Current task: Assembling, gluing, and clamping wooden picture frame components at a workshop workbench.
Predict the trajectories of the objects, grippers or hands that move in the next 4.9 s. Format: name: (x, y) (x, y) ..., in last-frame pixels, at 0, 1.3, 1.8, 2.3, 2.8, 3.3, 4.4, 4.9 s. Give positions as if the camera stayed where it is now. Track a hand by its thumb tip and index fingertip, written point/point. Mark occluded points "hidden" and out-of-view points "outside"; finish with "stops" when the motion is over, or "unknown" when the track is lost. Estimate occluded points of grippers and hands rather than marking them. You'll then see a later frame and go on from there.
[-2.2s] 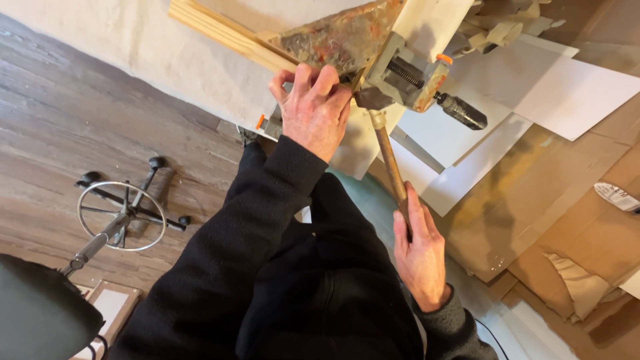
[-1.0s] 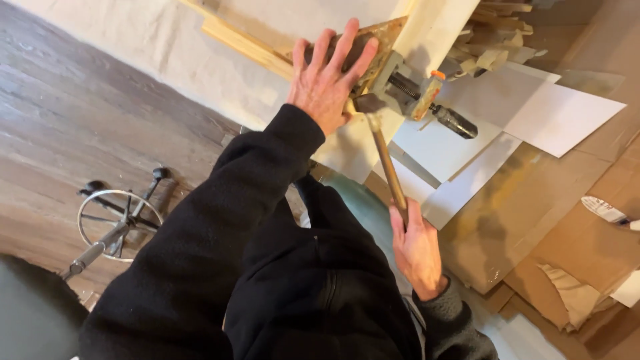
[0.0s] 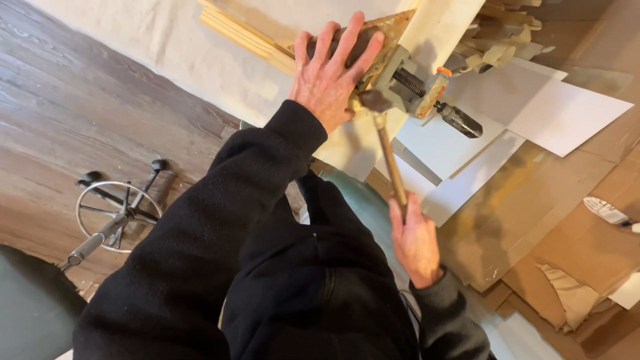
paint-stained triangular plate: (368, 50) (368, 50) (368, 50) (368, 50) (368, 50) (368, 50) (385, 66) outside
black clamp screw handle: (460, 120) (445, 130) (451, 133) (461, 136) (462, 140) (471, 146) (450, 146) (450, 146)
black clamp screw handle: hidden (271, 165) (276, 196) (277, 186) (275, 198) (275, 199) hidden (269, 196)
left hand: (348, 109)/(379, 30) (290, 166)/(269, 174) (288, 190)/(266, 199) (285, 189)/(272, 186) (272, 184)/(284, 194) (263, 183)/(286, 187) (368, 106)/(374, 27) (335, 44)/outside
right hand: (397, 206)/(402, 193) (442, 115)/(437, 150) (441, 125)/(461, 132) (473, 128)/(457, 152) (473, 141)/(478, 135) (463, 153)/(484, 140) (486, 160)/(515, 140) (477, 89)/(488, 71)

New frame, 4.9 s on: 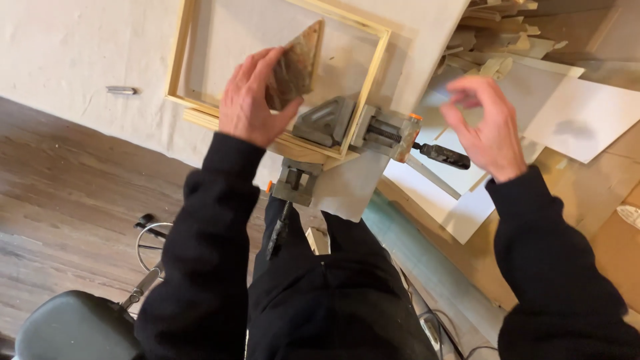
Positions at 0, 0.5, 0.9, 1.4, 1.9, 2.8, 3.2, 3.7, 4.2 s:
rectangular wooden picture frame: (277, 64) (288, 74) (282, 58) (49, 15) outside outside outside outside outside
paint-stained triangular plate: (295, 68) (294, 91) stops
left hand: (303, 107)/(281, 52) (198, 94)/(181, 84) (123, 66)/(134, 62) outside outside outside outside outside (30, 74)/(22, 57)
right hand: (443, 114)/(451, 94) (390, 50)/(394, 29) (417, 10)/(411, 11) (294, 254)/(274, 197) (169, 155)/(171, 111) outside outside unknown

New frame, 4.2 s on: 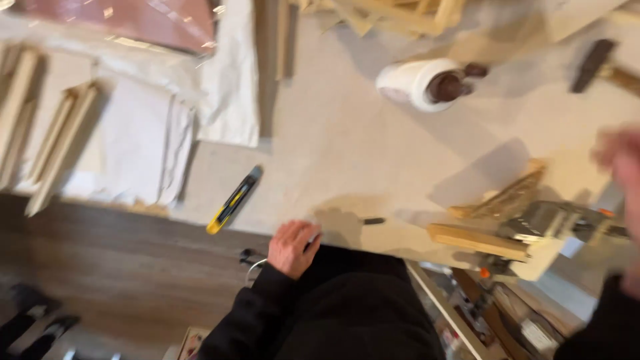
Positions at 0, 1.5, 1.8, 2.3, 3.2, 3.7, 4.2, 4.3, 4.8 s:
yellow and black utility knife: (235, 200) (604, 335) (623, 322) (614, 331) (639, 333) outside outside outside (410, 279)
left hand: (314, 230)/(312, 220) (561, 283)/(588, 276) (561, 284)/(585, 276) (555, 282)/(578, 274) (550, 281)/(577, 274) (550, 284)/(580, 274) outside outside (247, 299)/(255, 298)
right hand: (614, 162)/(599, 161) (605, 308)/(616, 298) (599, 298)/(608, 289) (599, 299)/(608, 293) (600, 298)/(609, 293) outside outside outside (413, 284)/(402, 264)

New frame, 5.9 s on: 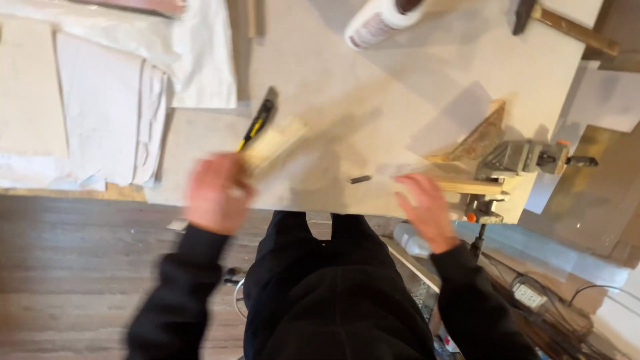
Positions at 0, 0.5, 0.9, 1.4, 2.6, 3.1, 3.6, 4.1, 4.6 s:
short wooden moulding strip: (268, 145) (336, 146) (306, 141) (305, 135) (336, 190) (319, 204) (299, 218) (343, 205) (374, 197)
long wooden moulding strip: (255, 160) (346, 154) (320, 153) (328, 172) (328, 172) (328, 172) (329, 173) (378, 163) (331, 154)
short wooden moulding strip: (272, 149) (372, 143) (343, 144) (342, 171) stops
long wooden moulding strip: (259, 165) (356, 158) (336, 176) stops
left hand: (239, 182)/(238, 163) (312, 171)/(309, 149) (285, 148)/(283, 138) (285, 140)/(287, 133) (334, 190)/(327, 183) (310, 200)/(301, 190) (290, 213)/(280, 203) (328, 203)/(321, 186) (350, 183)/(339, 168)
right hand: (395, 194)/(395, 179) (382, 187)/(376, 177) (411, 213)/(406, 207) (402, 214)/(398, 207) (346, 232)/(337, 219) (358, 147)/(353, 123) (353, 126)/(352, 122) (439, 157)/(431, 146) (403, 197)/(399, 184)

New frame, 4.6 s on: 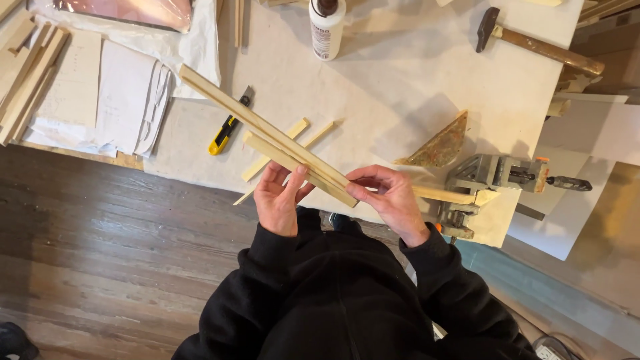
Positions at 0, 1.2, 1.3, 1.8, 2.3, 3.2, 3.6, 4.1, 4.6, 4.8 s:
white glue bottle with brown nozzle: (326, 28) (326, 28) (326, 28) (326, 28) (326, 28) (326, 28) (326, 28) (326, 28) (329, 36) (346, 82)
short wooden moulding strip: (299, 170) (338, 188) (339, 186) (343, 189) (347, 190) (352, 193) (352, 193) (320, 193) (235, 232) (239, 222)
long wooden moulding strip: (266, 128) (302, 207) (303, 204) (312, 202) (317, 202) (324, 201) (321, 203) (282, 207) (201, 250) (207, 242)
left hand: (300, 168)/(295, 155) (338, 199)/(333, 175) (338, 199)/(335, 175) (345, 202)/(334, 177) (345, 204)/(335, 182) (346, 208)/(342, 183) (346, 209)/(343, 184) (314, 207)/(312, 182) (244, 232)/(234, 209) (248, 223)/(239, 199)
right hand: (350, 189)/(349, 178) (353, 174)/(357, 156) (356, 169)/(360, 156) (355, 174)/(361, 163) (353, 180)/(360, 165) (358, 184)/(365, 170) (359, 182)/(368, 168) (346, 167)/(344, 153) (356, 36)/(317, 36) (373, 64)/(352, 57)

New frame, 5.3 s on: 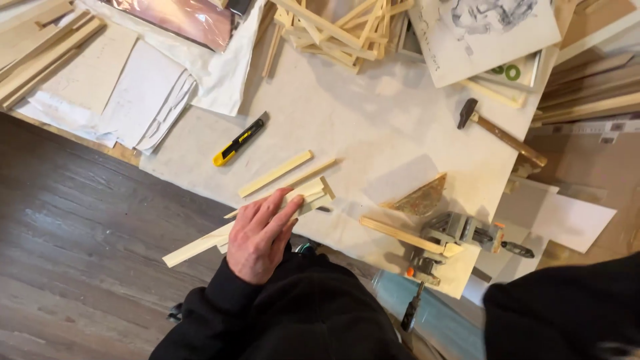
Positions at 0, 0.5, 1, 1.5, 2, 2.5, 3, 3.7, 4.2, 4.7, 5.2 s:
white glue bottle with brown nozzle: (422, 139) (542, 172) (512, 142) (508, 141) (504, 142) (501, 134) (481, 91) (336, 64) (309, 65) stops
short wooden moulding strip: (277, 220) (292, 234) (301, 239) (299, 236) (299, 236) (298, 236) (271, 248) (239, 257) (255, 240) (302, 247) (317, 257)
long wooden moulding strip: (245, 225) (261, 232) (265, 235) (262, 234) (261, 233) (260, 233) (232, 249) (201, 265) (224, 234) (275, 234) (290, 241)
left hand: (292, 223)/(297, 197) (307, 238)/(315, 209) (312, 247)/(328, 213) (312, 244)/(327, 211) (311, 244)/(326, 210) (312, 244)/(326, 211) (287, 251)/(295, 219) (255, 260)/(253, 226) (269, 253)/(276, 216) (312, 259)/(329, 228) (322, 271)/(342, 239)
right hand: (420, 147)/(445, 122) (570, 188)/(537, 149) (539, 160)/(487, 139) (526, 162)/(495, 131) (518, 162)/(494, 133) (513, 153)/(492, 122) (474, 97)/(478, 67) (321, 94)/(318, 89) (356, 206)/(327, 190) (390, 245)/(367, 236) (406, 245)/(386, 230)

